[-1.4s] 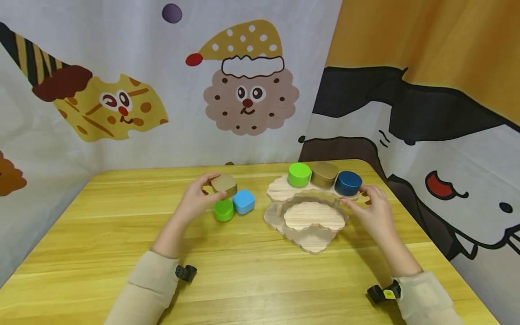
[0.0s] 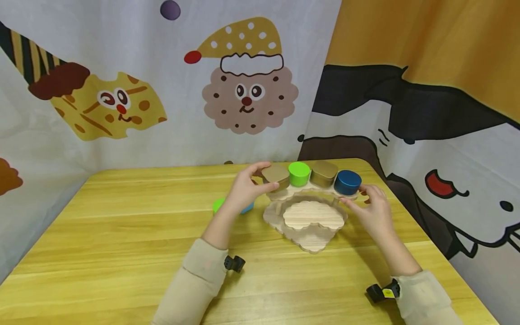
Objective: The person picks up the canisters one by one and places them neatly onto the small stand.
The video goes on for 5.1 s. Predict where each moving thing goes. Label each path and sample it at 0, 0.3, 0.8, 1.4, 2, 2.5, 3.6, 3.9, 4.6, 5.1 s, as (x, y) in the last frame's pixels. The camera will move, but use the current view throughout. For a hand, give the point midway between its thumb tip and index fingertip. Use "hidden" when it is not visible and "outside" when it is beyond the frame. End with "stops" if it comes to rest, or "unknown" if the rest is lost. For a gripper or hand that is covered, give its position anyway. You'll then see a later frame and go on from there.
green round canister: (218, 206) (218, 206) (218, 206) (218, 206) (218, 206) (218, 206) (225, 209) (224, 209) (230, 201) (241, 199)
left hand: (276, 174) (279, 177) (281, 179) (271, 175) (244, 181) (230, 191) (225, 206) (224, 206) (229, 196) (238, 194)

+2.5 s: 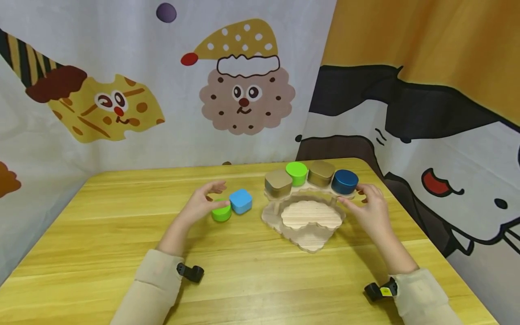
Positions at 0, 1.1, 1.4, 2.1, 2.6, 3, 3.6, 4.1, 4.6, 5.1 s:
green round canister: (221, 212) (221, 210) (221, 210) (226, 201) (234, 199) (245, 202) (272, 218) (300, 223) (316, 213) (319, 209)
left hand: (228, 192) (223, 207) (223, 206) (227, 197) (236, 195) (248, 199) (277, 215) (306, 220) (323, 210) (326, 205)

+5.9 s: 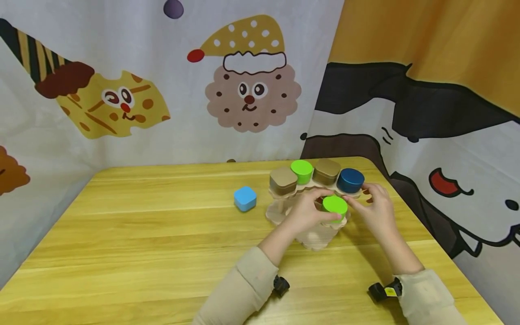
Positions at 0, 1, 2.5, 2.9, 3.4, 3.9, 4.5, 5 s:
left hand: (341, 205) (341, 209) (326, 208) (300, 188) (264, 165) (251, 170) (247, 183) (246, 191)

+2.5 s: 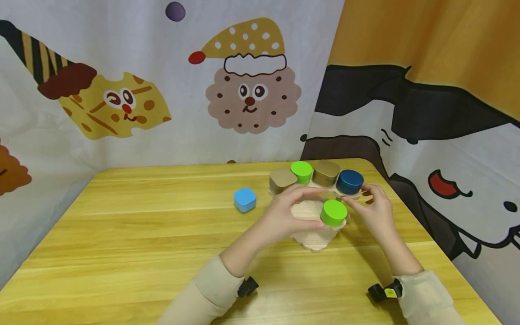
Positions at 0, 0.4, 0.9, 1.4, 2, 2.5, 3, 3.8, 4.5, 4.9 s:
light blue square canister: (245, 200) (245, 200) (245, 200) (245, 200) (245, 200) (245, 200) (247, 200) (247, 196) (249, 185) (252, 182)
left hand: (326, 208) (300, 189) (264, 166) (251, 171) (247, 183) (246, 192) (248, 195) (248, 192) (248, 181) (252, 177)

